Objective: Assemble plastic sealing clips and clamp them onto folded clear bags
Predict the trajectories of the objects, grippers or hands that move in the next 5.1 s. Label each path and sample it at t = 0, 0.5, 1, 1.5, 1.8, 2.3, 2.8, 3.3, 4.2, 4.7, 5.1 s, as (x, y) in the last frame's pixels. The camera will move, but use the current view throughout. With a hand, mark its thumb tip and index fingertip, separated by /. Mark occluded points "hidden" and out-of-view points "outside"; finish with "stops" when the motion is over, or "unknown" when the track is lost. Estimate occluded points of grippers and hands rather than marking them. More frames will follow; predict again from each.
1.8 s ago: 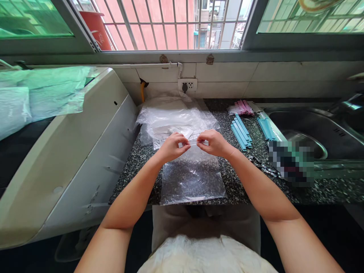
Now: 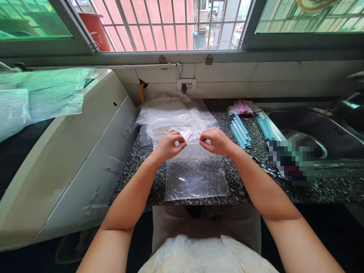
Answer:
clear plastic zip bag: (195, 169) (197, 168) (198, 170) (200, 170) (200, 171) (200, 170) (201, 165) (202, 167) (206, 170) stops

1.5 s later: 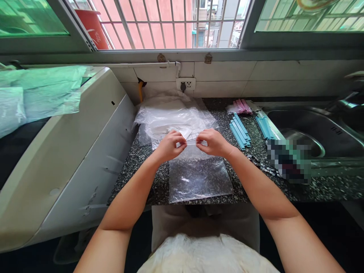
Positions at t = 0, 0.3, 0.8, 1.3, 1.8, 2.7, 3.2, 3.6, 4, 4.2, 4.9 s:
clear plastic zip bag: (198, 170) (199, 171) (199, 169) (200, 164) (201, 166) (205, 169) (205, 170) (206, 171) (204, 168) (206, 167) (209, 153)
right hand: (197, 144)/(198, 145) (197, 144)/(197, 146) (196, 144)/(197, 146) (199, 141)/(200, 143) (199, 142)/(200, 144) (196, 144)/(196, 146) (195, 145)/(195, 146) (195, 144)/(196, 146) (194, 144)/(196, 145) (195, 144)/(196, 146) (206, 123)/(207, 126)

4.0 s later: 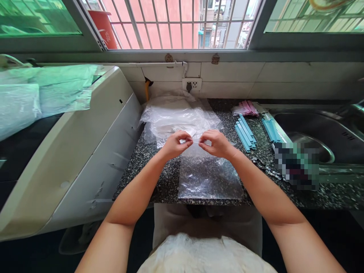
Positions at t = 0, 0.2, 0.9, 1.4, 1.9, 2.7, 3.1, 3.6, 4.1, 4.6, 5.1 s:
clear plastic zip bag: (209, 168) (210, 168) (214, 153) (216, 140) (219, 135) (220, 135) (209, 145) (196, 155) (196, 149) (195, 147) (193, 142)
left hand: (192, 142)/(191, 143) (194, 143)/(192, 144) (196, 142)/(194, 147) (197, 144)/(196, 148) (198, 145)/(194, 151) (198, 150)/(193, 155) (188, 131)/(186, 132) (183, 128)/(183, 135) (174, 122)/(175, 129) (171, 120)/(173, 126) (163, 116)/(166, 123)
right hand: (200, 144)/(201, 145) (200, 144)/(201, 146) (213, 124)/(213, 127) (222, 109)/(222, 113) (228, 104)/(228, 107) (230, 104)/(229, 107) (207, 119)/(207, 122) (188, 131)/(189, 133) (217, 120)/(219, 118) (215, 136)/(219, 139) (213, 151)/(217, 154)

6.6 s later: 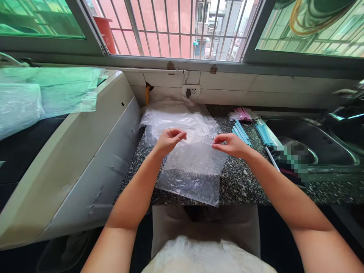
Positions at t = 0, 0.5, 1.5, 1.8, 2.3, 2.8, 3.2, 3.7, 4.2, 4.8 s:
clear plastic zip bag: (191, 167) (201, 147) (206, 148) (203, 159) (205, 169) (203, 159) (210, 143) (205, 150) (203, 154) (203, 156)
left hand: (188, 133)/(185, 139) (176, 122)/(182, 134) (188, 141)/(185, 144) (184, 131)/(181, 125) (196, 141)/(193, 142) (190, 136)/(186, 139) (189, 137)/(187, 138) (186, 141)/(187, 140) (182, 139)/(185, 137) (175, 135)/(181, 135)
right hand: (212, 146)/(214, 148) (227, 133)/(228, 135) (226, 140)/(228, 142) (219, 147)/(220, 148) (218, 146)/(218, 148) (221, 143)/(221, 144) (230, 134)/(230, 136) (226, 147)/(227, 147) stops

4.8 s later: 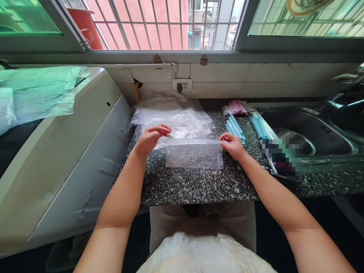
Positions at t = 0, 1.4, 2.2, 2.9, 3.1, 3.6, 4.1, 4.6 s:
clear plastic zip bag: (194, 154) (196, 169) (194, 158) (193, 158) (195, 162) (194, 164) (195, 165) (195, 168)
left hand: (163, 134)/(168, 134) (216, 143)/(206, 149) (206, 128)/(199, 132) (204, 126)/(193, 134) (204, 127)/(194, 134) (202, 130)/(193, 136) (197, 125)/(200, 133) (198, 132)/(196, 138)
right hand: (218, 142)/(220, 141) (213, 138)/(214, 140) (214, 139)/(217, 143) (212, 140)/(214, 143) stops

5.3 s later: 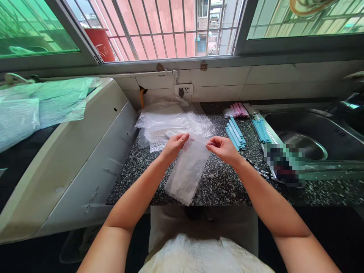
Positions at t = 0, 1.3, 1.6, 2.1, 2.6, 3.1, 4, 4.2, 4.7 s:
clear plastic zip bag: (188, 168) (191, 172) (191, 174) (191, 176) (191, 177) (195, 184) (199, 181) (201, 178) (206, 169)
left hand: (191, 133)/(191, 142) (188, 136)/(188, 144) (189, 137)/(189, 145) (191, 140)/(190, 146) (192, 141)/(191, 147) (198, 146)/(195, 153) (204, 150)/(200, 159) (204, 151)/(200, 160) (205, 154)/(200, 162)
right hand: (206, 146)/(208, 148) (206, 144)/(210, 148) (205, 145)/(209, 149) (204, 146)/(207, 149) (204, 148)/(207, 151) (202, 150)/(206, 154) (206, 146)/(209, 150) (208, 144)/(210, 148) (216, 137)/(218, 140)

